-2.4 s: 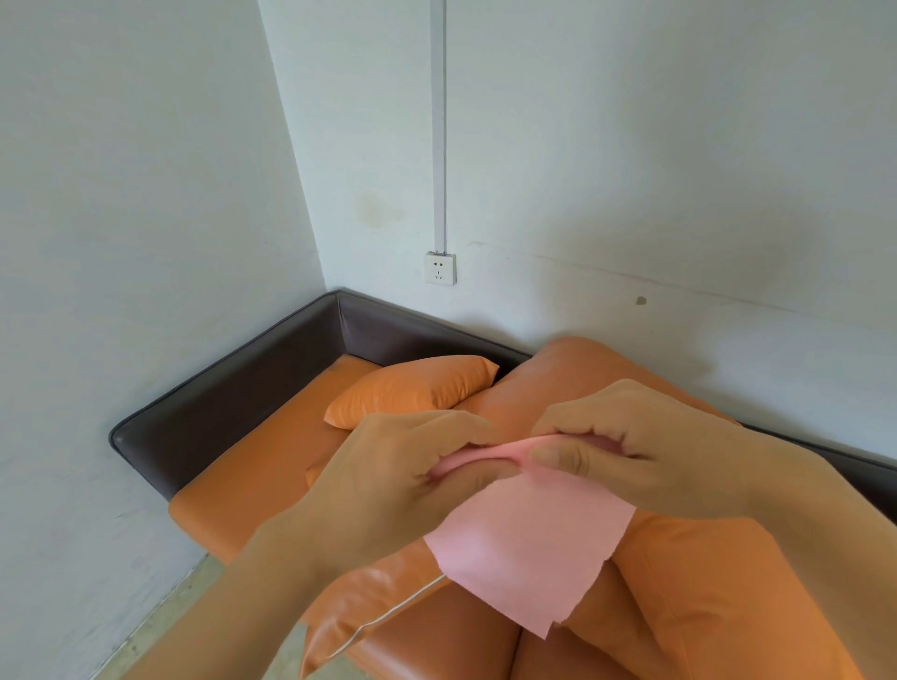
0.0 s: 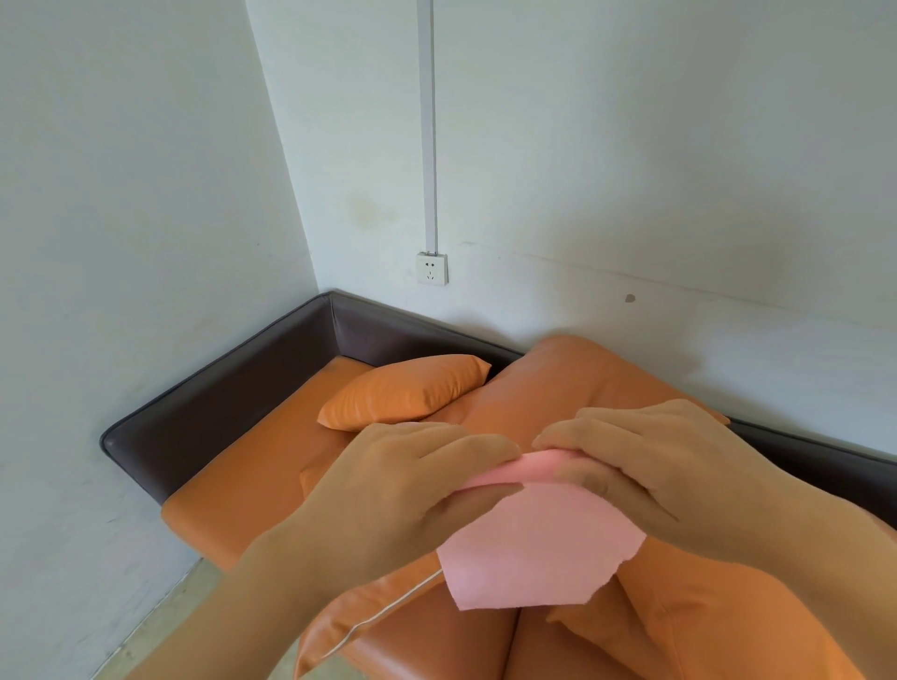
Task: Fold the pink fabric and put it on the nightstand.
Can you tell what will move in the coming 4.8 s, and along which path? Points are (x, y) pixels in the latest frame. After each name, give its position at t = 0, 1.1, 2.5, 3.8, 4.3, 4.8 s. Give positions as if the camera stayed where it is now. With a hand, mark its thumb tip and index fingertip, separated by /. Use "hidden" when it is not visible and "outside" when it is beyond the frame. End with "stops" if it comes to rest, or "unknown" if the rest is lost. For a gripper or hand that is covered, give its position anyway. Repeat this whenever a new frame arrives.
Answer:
pink fabric: (537, 526) (514, 541) (526, 538) (515, 511) (521, 520) (519, 520)
left hand: (516, 477)/(518, 443) (495, 481)/(499, 454) (498, 469)/(499, 447) (483, 459)/(492, 432) (489, 471)/(503, 429) (488, 464)/(477, 454)
right hand: (569, 478)/(551, 446) (538, 470)/(517, 447) (529, 482)/(510, 432) (512, 470)/(503, 416) (525, 460)/(506, 418) (524, 474)/(524, 439)

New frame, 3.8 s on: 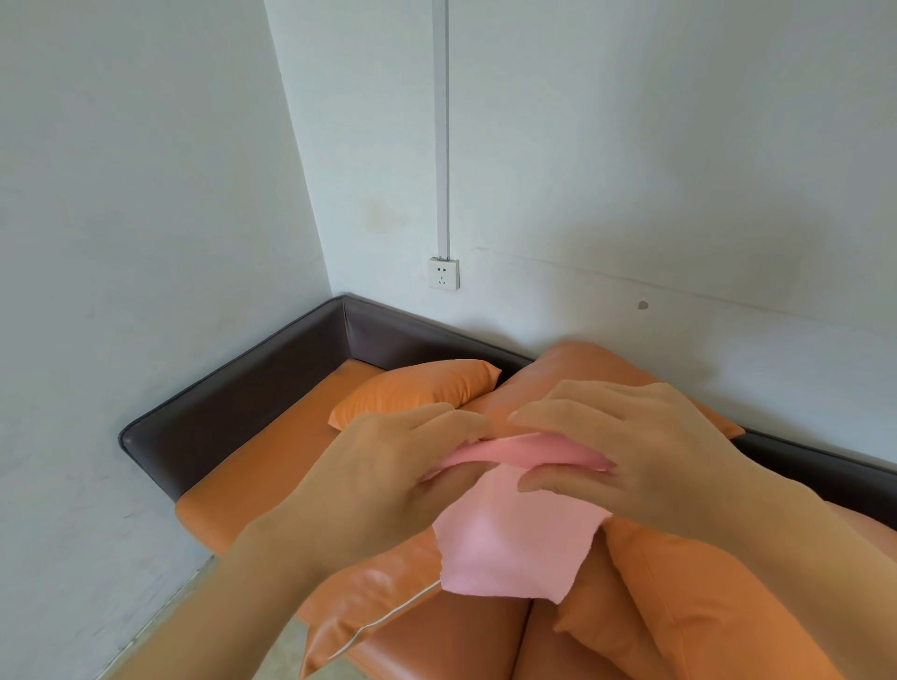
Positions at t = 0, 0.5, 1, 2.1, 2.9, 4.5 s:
pink fabric: (519, 512) (525, 522) (523, 522) (525, 530) (515, 527) (534, 494)
left hand: (488, 460)/(498, 434) (494, 472)/(508, 430) (493, 465)/(482, 456) (505, 491)/(505, 447) (481, 480)/(510, 455) (528, 442)/(531, 416)
right hand: (517, 472)/(509, 418) (530, 462)/(513, 421) (529, 477)/(530, 443) (536, 456)/(526, 450) (534, 480)/(517, 422) (559, 450)/(546, 412)

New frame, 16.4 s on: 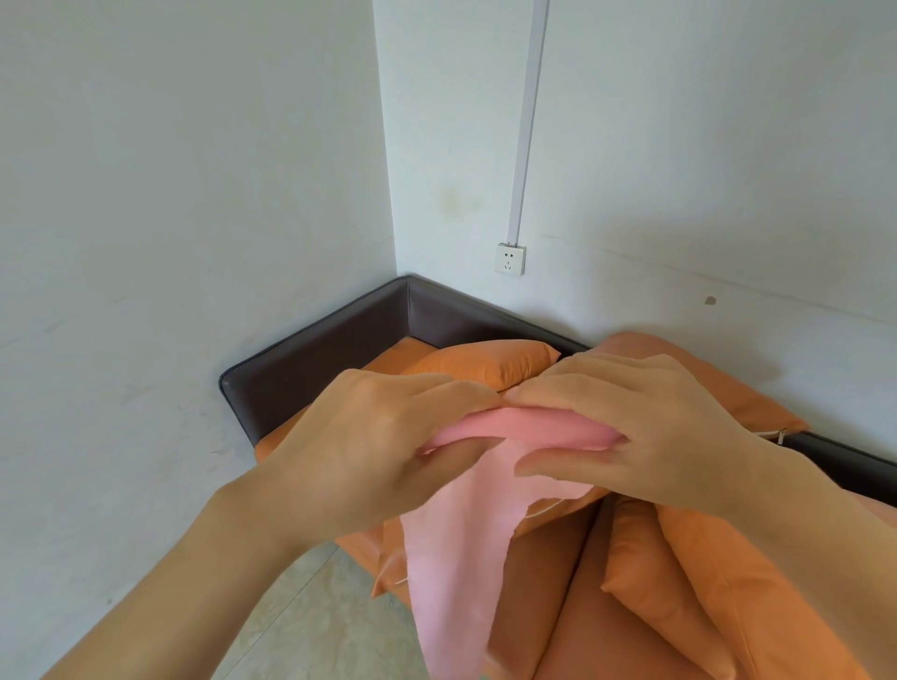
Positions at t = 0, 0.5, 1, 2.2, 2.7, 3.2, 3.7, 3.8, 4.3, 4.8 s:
pink fabric: (476, 505) (487, 510) (481, 511) (479, 504) (472, 491) (461, 478) (451, 475) (450, 475) (455, 482) (458, 477)
left hand: (496, 428)/(503, 406) (488, 420)/(489, 411) (471, 425)/(491, 411) (476, 429)/(490, 419) (456, 411)/(465, 404) (448, 414)/(462, 397) (456, 413)/(465, 382) (458, 417)/(468, 375) (443, 412)/(452, 397) (442, 411)/(450, 394)

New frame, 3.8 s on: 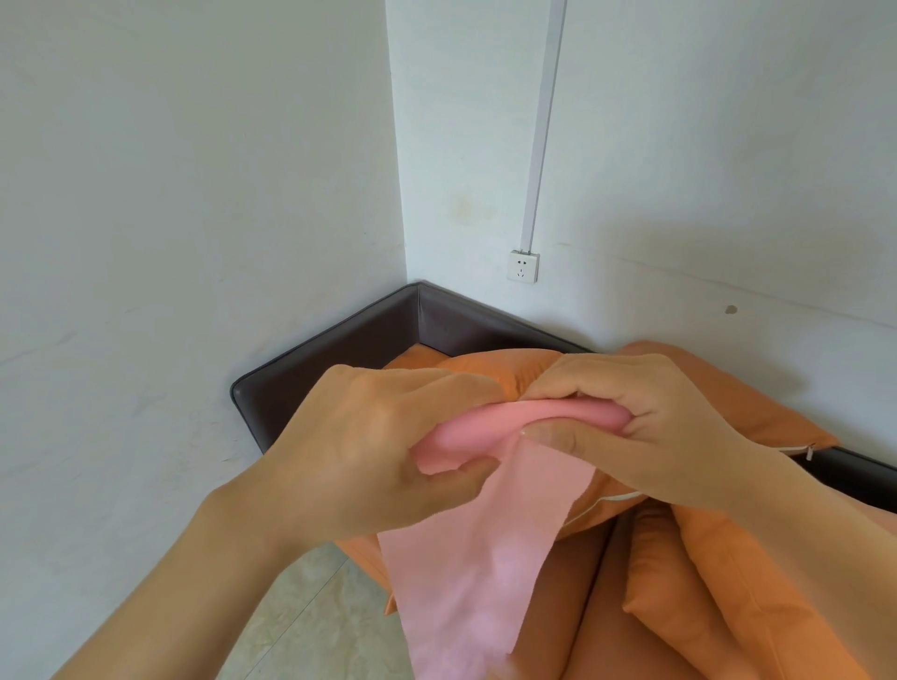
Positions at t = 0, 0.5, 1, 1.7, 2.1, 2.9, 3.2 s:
pink fabric: (491, 512) (497, 520) (501, 515) (497, 505) (503, 508) (509, 521) (518, 524)
left hand: (499, 449)/(507, 403) (484, 444)/(491, 427) (480, 442)/(487, 422) (487, 423)/(478, 424) (488, 426)/(484, 414) (506, 449)/(512, 413) (500, 447)/(513, 415)
right hand: (533, 418)/(516, 403) (528, 428)/(508, 403) (526, 424)/(514, 389) (507, 453)/(497, 392) (519, 443)/(503, 382) (531, 427)/(510, 386) (524, 457)/(514, 392)

